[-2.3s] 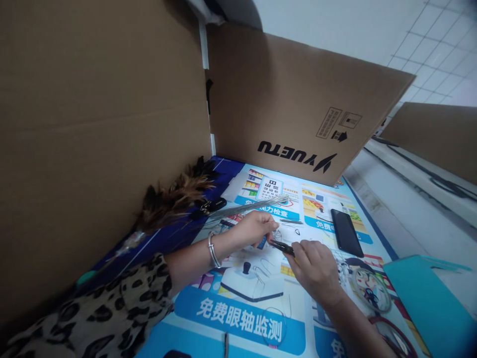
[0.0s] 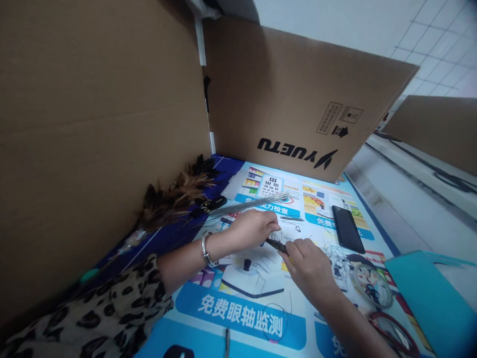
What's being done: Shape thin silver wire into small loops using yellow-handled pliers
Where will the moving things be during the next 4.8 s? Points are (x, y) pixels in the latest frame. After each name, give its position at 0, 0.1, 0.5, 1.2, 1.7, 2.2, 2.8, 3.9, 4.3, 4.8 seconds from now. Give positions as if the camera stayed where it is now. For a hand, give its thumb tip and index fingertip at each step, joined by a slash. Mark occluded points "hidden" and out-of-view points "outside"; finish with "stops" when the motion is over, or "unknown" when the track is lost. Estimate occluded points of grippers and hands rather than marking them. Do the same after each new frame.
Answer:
left hand: (278, 226)/(275, 231) (279, 228)/(275, 232) (280, 230)/(276, 232) (281, 231)/(279, 234) (281, 232)/(275, 238) (279, 235)/(274, 239) (275, 222)/(268, 229) (265, 238)/(259, 242) (263, 236)/(259, 235) (264, 260)/(263, 253)

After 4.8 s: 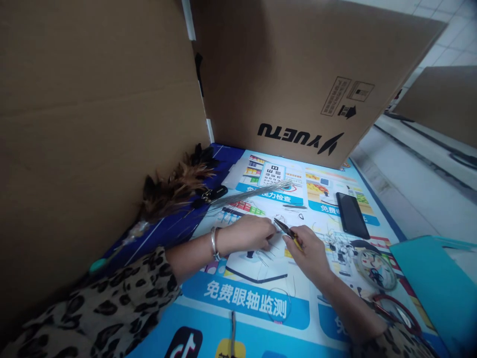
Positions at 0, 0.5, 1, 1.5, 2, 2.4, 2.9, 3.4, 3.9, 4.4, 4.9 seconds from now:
left hand: (268, 247)/(266, 241) (267, 241)/(265, 244) (262, 218)/(266, 222) (266, 214)/(262, 220) (266, 219)/(263, 222) (267, 221)/(264, 226) (277, 217)/(274, 212) (277, 214)/(273, 214) (277, 218)/(273, 218) stops

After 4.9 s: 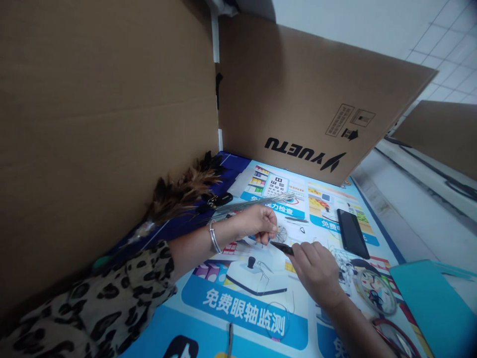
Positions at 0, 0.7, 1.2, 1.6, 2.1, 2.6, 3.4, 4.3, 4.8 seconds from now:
thin silver wire piece: (270, 234) (275, 238) (280, 241) (279, 240) (280, 234) (275, 228) (271, 237) stops
left hand: (280, 230)/(276, 228) (278, 233)/(279, 235) (279, 237)/(281, 241) (280, 236)/(283, 239) (280, 233)/(281, 236) (279, 221)/(271, 228) (282, 231)/(274, 238) (282, 232)/(273, 239) (281, 231)/(276, 235)

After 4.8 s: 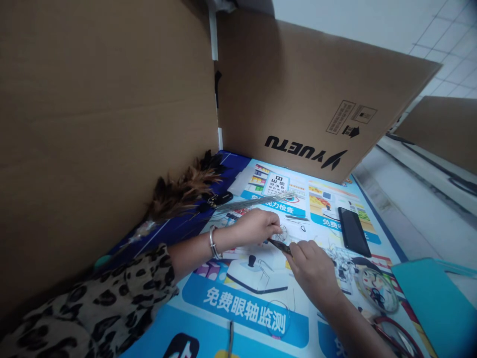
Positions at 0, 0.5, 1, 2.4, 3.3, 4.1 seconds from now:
left hand: (282, 230)/(276, 234) (281, 233)/(275, 235) (279, 237)/(274, 239) (269, 226)/(264, 231) (262, 276)/(267, 264) unknown

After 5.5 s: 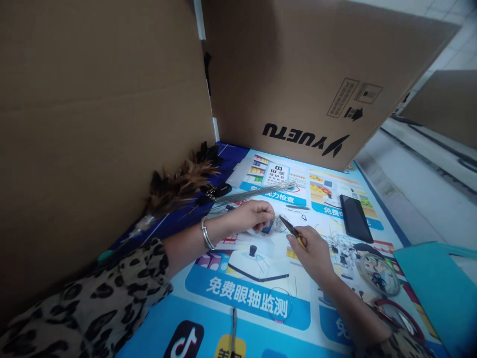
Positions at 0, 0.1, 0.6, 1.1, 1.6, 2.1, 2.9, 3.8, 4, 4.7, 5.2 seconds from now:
thin silver wire piece: (274, 219) (274, 216) (273, 221) (276, 222) (277, 224) (273, 227) stops

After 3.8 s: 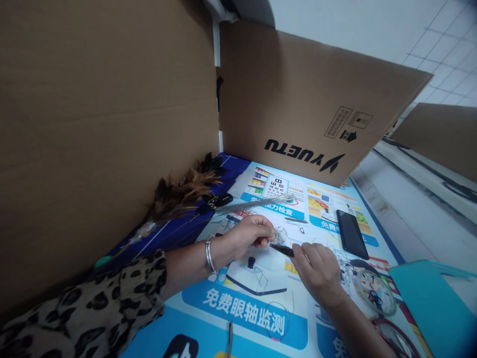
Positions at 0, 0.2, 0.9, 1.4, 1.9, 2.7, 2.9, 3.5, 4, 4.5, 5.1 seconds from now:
right hand: (295, 256)/(293, 247) (295, 256)/(294, 246) (296, 256)/(293, 247) (296, 256)/(294, 247) (293, 258)/(293, 249) (290, 255)/(291, 252) (290, 256)/(291, 252) (287, 258)/(288, 258) (287, 254)/(288, 249) stops

